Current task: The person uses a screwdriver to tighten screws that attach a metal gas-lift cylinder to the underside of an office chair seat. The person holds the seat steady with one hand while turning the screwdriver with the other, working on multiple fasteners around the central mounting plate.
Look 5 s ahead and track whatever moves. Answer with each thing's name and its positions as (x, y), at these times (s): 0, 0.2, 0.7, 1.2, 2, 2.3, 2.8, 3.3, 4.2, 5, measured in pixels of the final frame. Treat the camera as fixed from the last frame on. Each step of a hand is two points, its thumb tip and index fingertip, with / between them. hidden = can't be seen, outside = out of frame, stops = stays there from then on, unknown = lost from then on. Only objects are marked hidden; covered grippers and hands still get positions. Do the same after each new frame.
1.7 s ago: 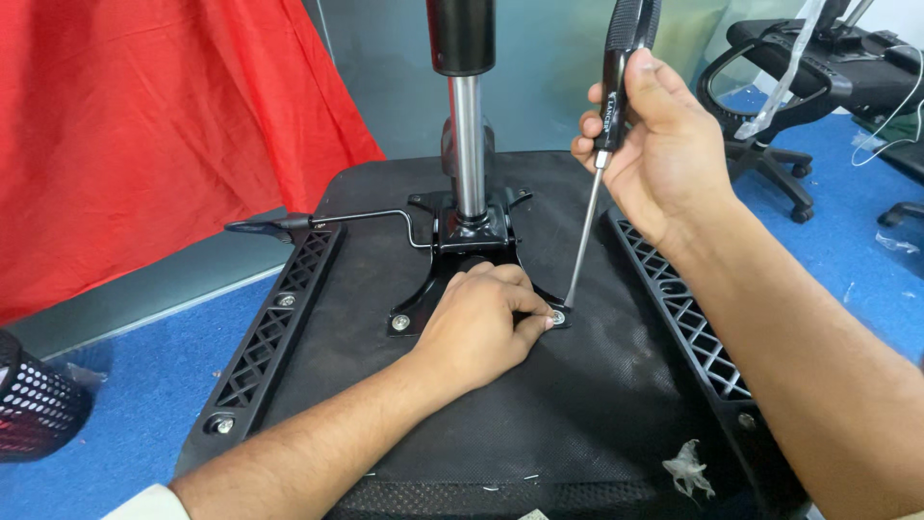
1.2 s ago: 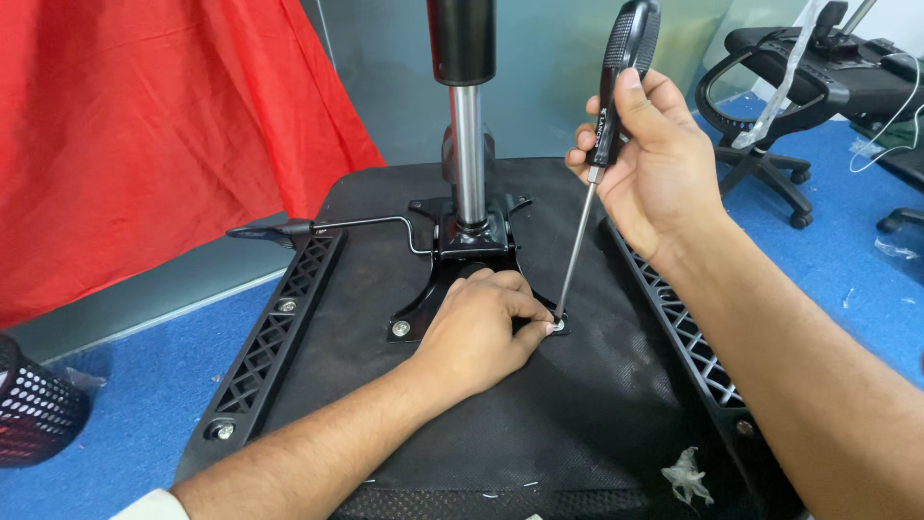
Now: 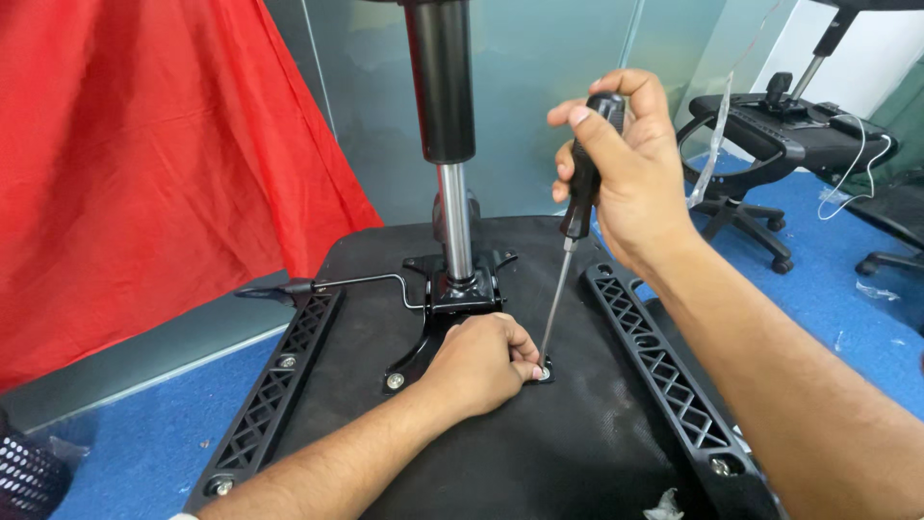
black-handled screwdriver: (572, 240) (559, 240) (568, 242) (573, 244) (568, 241) (569, 244) (567, 243) (566, 242) (554, 248) (575, 249)
right hand: (582, 107)/(592, 81) (600, 103)/(560, 81) (581, 102)/(553, 83) (583, 92)/(564, 112) (558, 106)/(549, 85) (587, 91)/(560, 106) (586, 100)/(548, 104) (562, 93)/(569, 121) (534, 135)/(528, 115) (559, 115)/(589, 128)

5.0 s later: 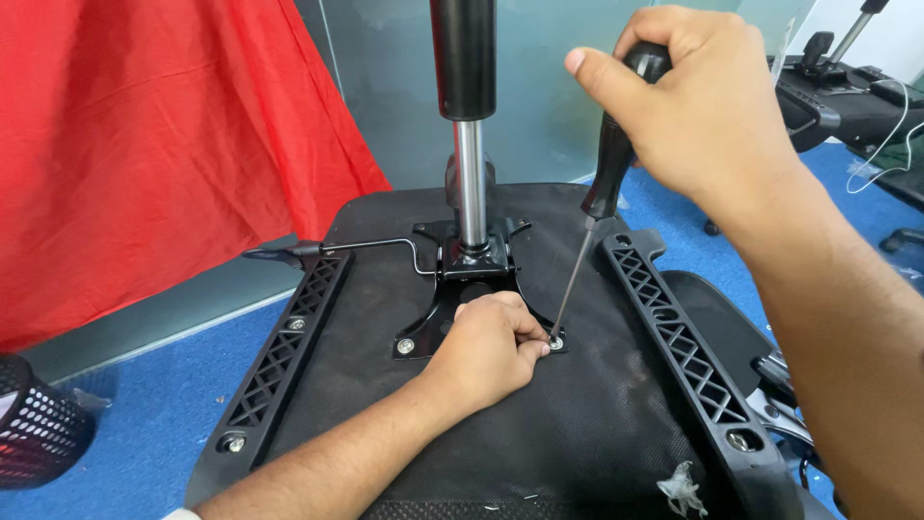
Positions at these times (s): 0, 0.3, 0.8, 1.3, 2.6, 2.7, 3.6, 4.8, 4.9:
black-handled screwdriver: (593, 218) (592, 211) (596, 208) (595, 212) (579, 206) (574, 208) (607, 193) (591, 190) (591, 192)
silver screw: (554, 344) (554, 340) (552, 339) (554, 341) (558, 336) (560, 338) (564, 326) stops
left hand: (543, 347)/(544, 343) (540, 347)/(543, 346) (540, 350)/(543, 350) (540, 354)/(539, 358) (560, 358)/(548, 363) (563, 358)/(549, 363) (565, 347)/(549, 358) stops
right hand: (583, 70)/(616, 85) (600, 51)/(577, 48) (611, 72)/(592, 44) (622, 72)/(589, 32) (585, 81)/(549, 37) (566, 93)/(553, 69) (634, 45)/(603, 48) (584, 31)/(573, 58) (621, 35)/(579, 46)

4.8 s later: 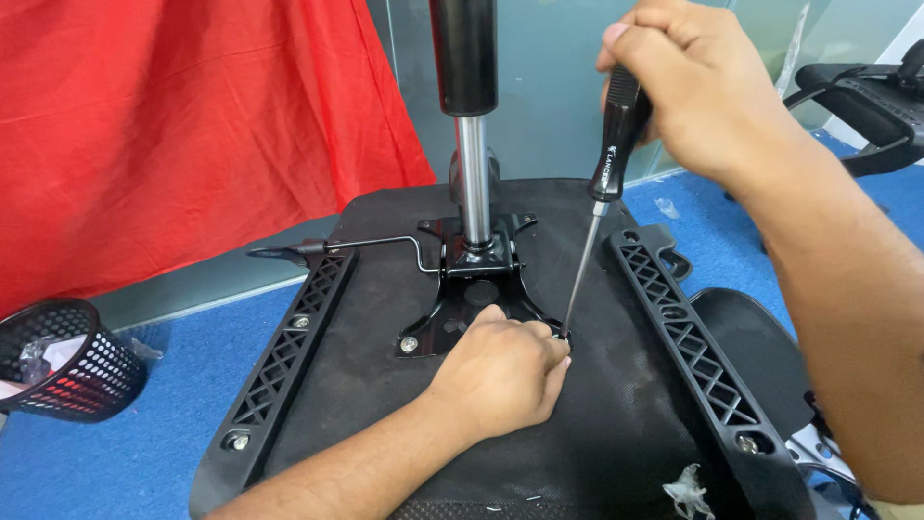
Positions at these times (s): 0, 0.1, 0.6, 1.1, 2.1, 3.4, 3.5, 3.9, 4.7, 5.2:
black-handled screwdriver: (601, 204) (599, 207) (593, 208) (588, 211) (564, 209) (579, 217) (581, 218) (590, 208) stops
left hand: (563, 367)/(549, 372) (560, 368)/(546, 373) (561, 370)/(547, 376) (562, 368)/(557, 369) (561, 351)/(547, 349) (556, 356)/(540, 355) (556, 356)/(541, 354) (560, 351)/(545, 349) (560, 351)/(547, 346) (558, 345)/(549, 341)
right hand: (602, 32)/(592, 60) (641, 37)/(595, 48) (584, 35)/(605, 70) (567, 57)/(591, 76) (587, 41)/(526, 40) (617, 42)/(560, 50) (616, 47)/(568, 49) (580, 59)/outside (647, 40)/(596, 36) (606, 45)/(586, 48)

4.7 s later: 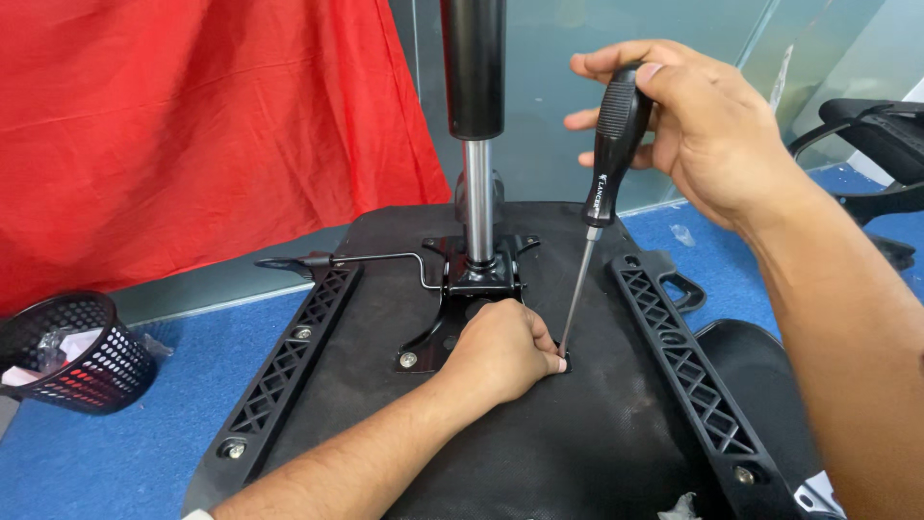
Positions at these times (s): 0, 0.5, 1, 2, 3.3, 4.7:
black-handled screwdriver: (595, 228) (596, 229) (608, 230) (684, 234) (676, 376) (620, 236)
left hand: (560, 368)/(547, 363) (558, 362)/(550, 357) (563, 368)/(553, 353) (559, 375)/(552, 357) (562, 361)/(555, 364) (539, 362)/(549, 361)
right hand: (650, 74)/(603, 68) (612, 77)/(593, 78) (601, 76)/(616, 83) (709, 66)/(705, 70) (573, 311)/(573, 313) (694, 112)/(679, 106)

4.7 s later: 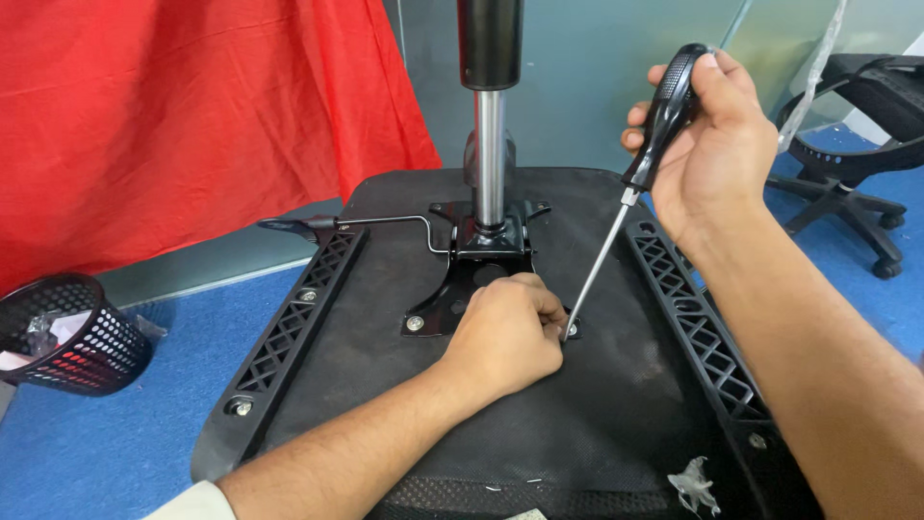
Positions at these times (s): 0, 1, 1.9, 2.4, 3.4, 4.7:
black-handled screwdriver: (631, 195) (638, 185) (628, 187) (610, 187) (626, 191) (708, 342)
left hand: (549, 326)/(559, 326) (548, 324)/(555, 327) (559, 329)/(558, 330) (570, 332)/(560, 327) stops
right hand: (713, 57)/(695, 53) (767, 35)/(700, 59) (746, 33)/(694, 37) (653, 42)/outside (670, 44)/(669, 7) (619, 233)/(613, 244)

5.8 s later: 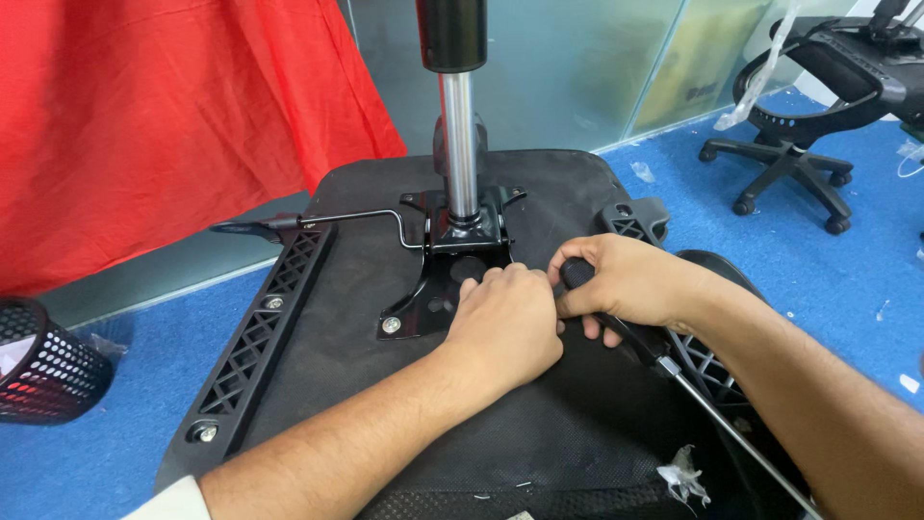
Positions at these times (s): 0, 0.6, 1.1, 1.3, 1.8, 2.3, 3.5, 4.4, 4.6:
black-handled screwdriver: (668, 365) (676, 369) (674, 368) (673, 369) (684, 361) (689, 353) (531, 149) (566, 208) (564, 211)
silver screw: hidden (555, 319) (552, 318) (555, 311) (562, 313) (555, 297) (421, 145) (398, 195) (398, 194)
left hand: (554, 328)/(537, 307) (547, 322)/(543, 319) (549, 330)/(538, 322) (552, 323)/(532, 316) (560, 316)/(548, 315) (560, 299)/(555, 280) (411, 139)/(413, 131) (391, 176)/(391, 177) (395, 180)/(396, 180)
right hand: (556, 312)/(555, 294) (561, 307)/(562, 288) (562, 312)/(566, 289) (556, 309)/(562, 288) (557, 302)/(559, 284) (569, 288)/(560, 270) (436, 82)/(446, 86) (500, 148)/(501, 152) (498, 152)/(499, 156)

